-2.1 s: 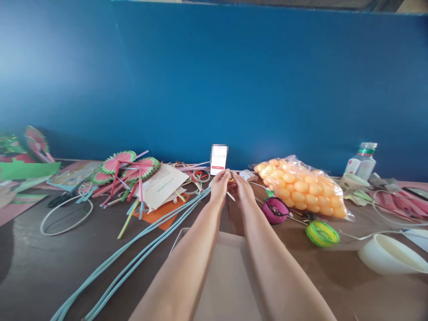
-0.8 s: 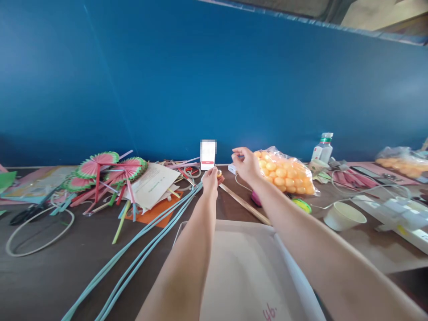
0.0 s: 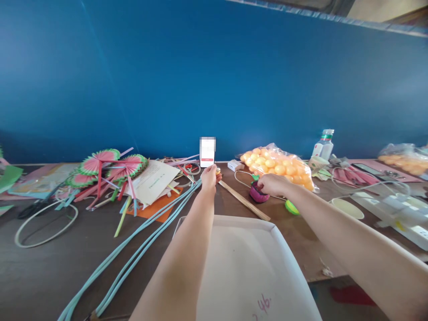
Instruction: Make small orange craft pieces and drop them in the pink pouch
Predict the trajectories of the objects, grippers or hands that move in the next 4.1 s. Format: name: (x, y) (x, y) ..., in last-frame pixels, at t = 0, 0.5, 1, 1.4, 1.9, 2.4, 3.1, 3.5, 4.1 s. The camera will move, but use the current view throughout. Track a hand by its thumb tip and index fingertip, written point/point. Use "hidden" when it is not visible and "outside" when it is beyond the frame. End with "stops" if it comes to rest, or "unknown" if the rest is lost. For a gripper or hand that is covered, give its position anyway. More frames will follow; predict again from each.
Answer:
left hand: (216, 164)/(216, 165) (216, 164)/(215, 165) (216, 164)/(216, 165) (216, 164)/(216, 165) (214, 163)/(215, 165) (207, 166)/(207, 163) (211, 166)/(211, 165) (212, 165)/(211, 165) (217, 161)/(215, 165)
right hand: (266, 192)/(262, 194) (265, 192)/(262, 193) (264, 191)/(262, 194) (263, 190)/(259, 191) (246, 161)/(246, 159) (219, 166)/(223, 165) (218, 168)/(219, 167) stops

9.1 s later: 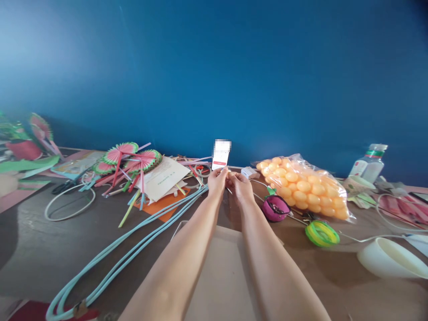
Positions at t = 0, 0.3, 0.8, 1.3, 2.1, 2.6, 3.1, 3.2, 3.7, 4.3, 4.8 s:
small orange craft piece with metal fitting: (229, 176) (229, 176) (230, 175) (230, 175) (230, 173) (230, 173) (231, 171) (231, 172) (232, 171) (220, 177) (218, 177)
wooden-handled hammer: (230, 191) (230, 191) (230, 191) (230, 191) (230, 191) (230, 191) (230, 191) (230, 191) (230, 191) (260, 223) (256, 213)
left hand: (228, 166)/(227, 169) (229, 166)/(227, 169) (229, 166)/(227, 168) (230, 168)/(226, 168) (229, 164)/(229, 169) (231, 164)/(231, 167) (232, 166)/(232, 167) (233, 166)/(232, 168) (234, 166)/(233, 168) (217, 167)/(217, 170) (215, 169)/(215, 169)
right hand: (228, 172)/(232, 176) (228, 172)/(233, 176) (227, 172)/(232, 176) (229, 172)/(232, 176) (235, 170)/(233, 167) (231, 170)/(230, 166) (234, 169)/(232, 166) (235, 169)/(233, 166) (235, 169)/(232, 166) (232, 191)/(234, 187) (233, 186)/(233, 178)

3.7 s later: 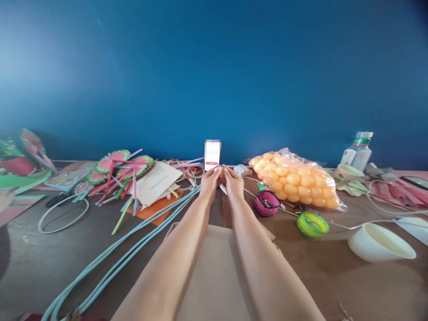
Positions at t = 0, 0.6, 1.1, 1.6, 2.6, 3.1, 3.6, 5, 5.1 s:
small orange craft piece with metal fitting: (221, 170) (211, 177) stops
wooden-handled hammer: (224, 190) (253, 219) (248, 210) (241, 202) stops
left hand: (223, 165)/(223, 167) (207, 167)/(208, 171) (206, 169)/(205, 170) stops
right hand: (224, 168)/(222, 165) (224, 190)/(227, 185) (224, 184)/(225, 177) (218, 180)/(215, 171) stops

